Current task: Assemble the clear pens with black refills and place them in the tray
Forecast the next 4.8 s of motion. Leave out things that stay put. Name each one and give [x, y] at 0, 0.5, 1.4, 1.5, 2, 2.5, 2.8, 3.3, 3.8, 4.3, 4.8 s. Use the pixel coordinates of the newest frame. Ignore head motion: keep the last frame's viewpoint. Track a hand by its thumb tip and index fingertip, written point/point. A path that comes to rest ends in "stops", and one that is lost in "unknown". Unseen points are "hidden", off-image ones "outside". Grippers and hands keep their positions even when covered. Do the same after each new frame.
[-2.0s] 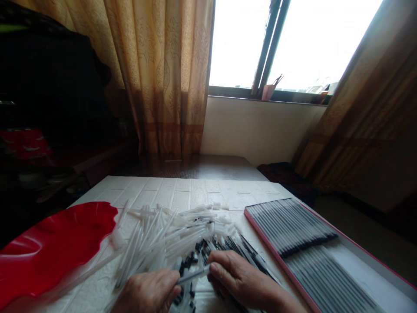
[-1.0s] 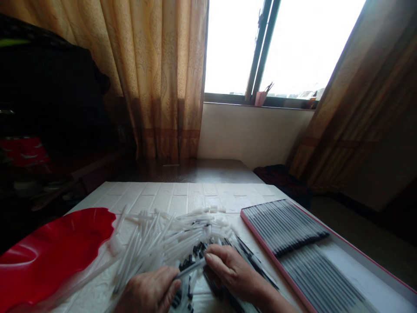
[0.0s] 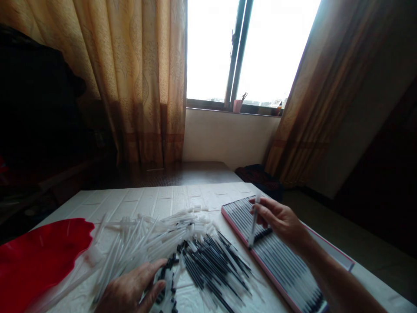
clear pen with black refill: [254, 223] [314, 251] [312, 259] [311, 259] [309, 258] stops
clear pen barrel: hidden hidden hidden hidden hidden hidden hidden hidden [197, 284] [166, 272] [166, 277]
left hand: [162, 286]/[167, 266] [160, 281]/[168, 263] [159, 279]/[166, 262] [161, 281]/[167, 263] [161, 280]/[167, 263] [160, 281]/[167, 265] [160, 283]/[166, 266] [160, 283]/[166, 264] [169, 295]/[181, 276] [161, 288]/[166, 271] [162, 289]/[167, 275]
right hand: [255, 204]/[248, 204] [301, 230]/[292, 221] [294, 238]/[286, 239] [293, 238]/[286, 239] [275, 230]/[267, 232] [243, 269]/[243, 275] [245, 266]/[242, 270] [249, 257]/[244, 263] [215, 292]/[216, 296] [218, 278]/[217, 292] [232, 293]/[228, 301]

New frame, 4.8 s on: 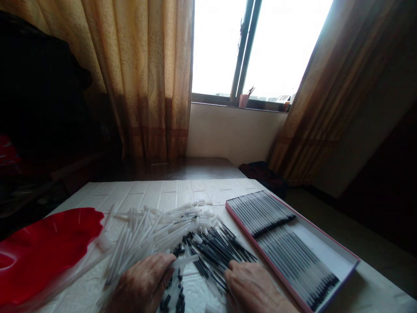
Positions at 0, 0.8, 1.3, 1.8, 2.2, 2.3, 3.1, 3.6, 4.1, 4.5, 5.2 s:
clear pen barrel: [174, 264] [174, 263] [175, 268] [171, 261] [176, 271] [178, 273] [158, 247] [161, 249] [164, 251] [166, 253] [166, 256]
black pen refill: hidden [223, 269] [212, 271] [216, 263] [202, 269] [190, 269] hidden hidden hidden hidden hidden
left hand: [171, 274]/[175, 263] [171, 271]/[176, 261] [171, 271]/[178, 263] [168, 266]/[174, 256] [172, 273]/[181, 266] [174, 276]/[183, 268] [158, 258]/[162, 245] unknown
right hand: [236, 282]/[232, 289] [238, 273]/[238, 286] [225, 273]/[229, 287] [229, 266]/[233, 281] [214, 268]/[219, 279] [204, 265]/[204, 271] [194, 238]/[191, 240] [192, 235]/[191, 238] [187, 243]/[185, 242] [188, 245]/[185, 242] [188, 246]/[185, 246]

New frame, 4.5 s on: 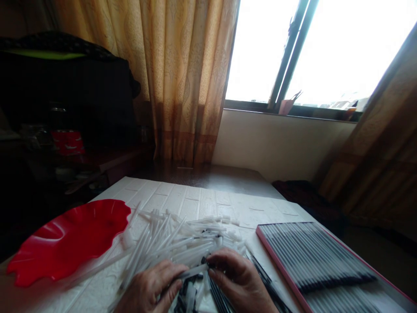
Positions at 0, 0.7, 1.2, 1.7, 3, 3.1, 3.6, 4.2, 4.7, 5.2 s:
right hand: [209, 271]/[206, 265] [209, 272]/[204, 271] [210, 266]/[216, 291] [212, 264]/[208, 275] [210, 267]/[221, 294] [210, 270]/[216, 291] [211, 275]/[209, 283] [208, 260]/[223, 297] [214, 273]/[212, 278] [207, 264]/[224, 291]

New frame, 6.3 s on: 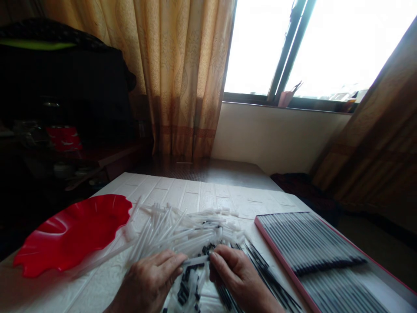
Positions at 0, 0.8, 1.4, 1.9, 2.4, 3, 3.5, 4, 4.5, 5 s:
clear pen barrel: [186, 263] [185, 263] [185, 268] [186, 268] [171, 260] [172, 261] [178, 259] [181, 263] [181, 263] [185, 268]
left hand: [181, 269]/[189, 262] [182, 271]/[188, 265] [182, 275]/[185, 278] [183, 275]/[189, 271] [177, 263]/[181, 257] [177, 262]/[181, 257] [180, 266]/[183, 260] [183, 270]/[186, 267] [182, 269]/[186, 268] [183, 275]/[188, 270]
right hand: [209, 251]/[215, 279] [211, 261]/[209, 271] [210, 268]/[207, 272] [209, 258]/[219, 283] [216, 284]/[208, 286] [200, 305]/[198, 298] [210, 274]/[203, 268] [210, 253]/[210, 255] [207, 254]/[207, 255] [210, 257]/[215, 277]

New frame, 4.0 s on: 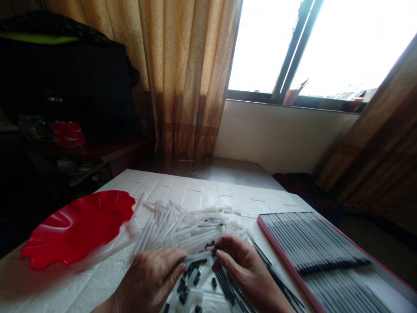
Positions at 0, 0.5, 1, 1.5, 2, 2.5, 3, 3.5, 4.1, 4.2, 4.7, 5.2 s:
clear pen barrel: [185, 259] [185, 260] [188, 264] [188, 259] [189, 266] [187, 262] [188, 262] [188, 263] [191, 254] [189, 254] [174, 257] [172, 259]
left hand: [187, 266]/[189, 263] [186, 266]/[190, 265] [187, 271]/[191, 267] [187, 267]/[190, 265] [188, 271]/[193, 266] [186, 267]/[190, 266] [187, 268]/[190, 265] [188, 268]/[191, 264] [181, 259]/[183, 253] [180, 257]/[180, 251] [173, 245]/[180, 250] [184, 256]/[188, 258]
right hand: [214, 250]/[213, 252] [211, 251]/[210, 252] [213, 254]/[219, 274] [214, 258]/[212, 259] [213, 252]/[229, 278] [214, 259]/[216, 267] [216, 255]/[219, 268] [214, 259]/[218, 270] [222, 253]/[225, 265] [220, 256]/[222, 266] [208, 271]/[203, 277] [217, 269]/[206, 257]

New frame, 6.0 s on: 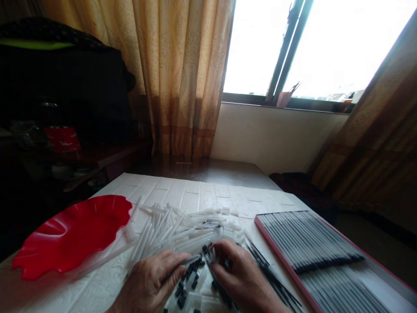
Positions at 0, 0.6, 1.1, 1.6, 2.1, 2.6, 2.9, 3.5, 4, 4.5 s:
clear pen barrel: [182, 263] [185, 263] [187, 269] [187, 273] [186, 276] [188, 278] [188, 268] [194, 259] [254, 231] [405, 305]
clear pen cap: [209, 256] [207, 259] [202, 267] [200, 271] [199, 274] [199, 275] [202, 264] [216, 240] [260, 211] [379, 263]
left hand: [182, 269]/[193, 262] [183, 268]/[193, 261] [184, 275]/[192, 270] [183, 276]/[186, 282] [183, 279]/[186, 285] [183, 282]/[188, 285] [185, 274]/[192, 269] [185, 274]/[185, 262] [183, 271]/[186, 254] [177, 261]/[180, 247]
right hand: [216, 265]/[210, 261] [208, 265]/[197, 262] [203, 272]/[199, 276] [197, 274]/[197, 282] [197, 274]/[193, 287] [196, 279]/[195, 285] [200, 266]/[201, 273] [215, 241]/[210, 240] [255, 211]/[254, 208] [365, 261]/[362, 252]

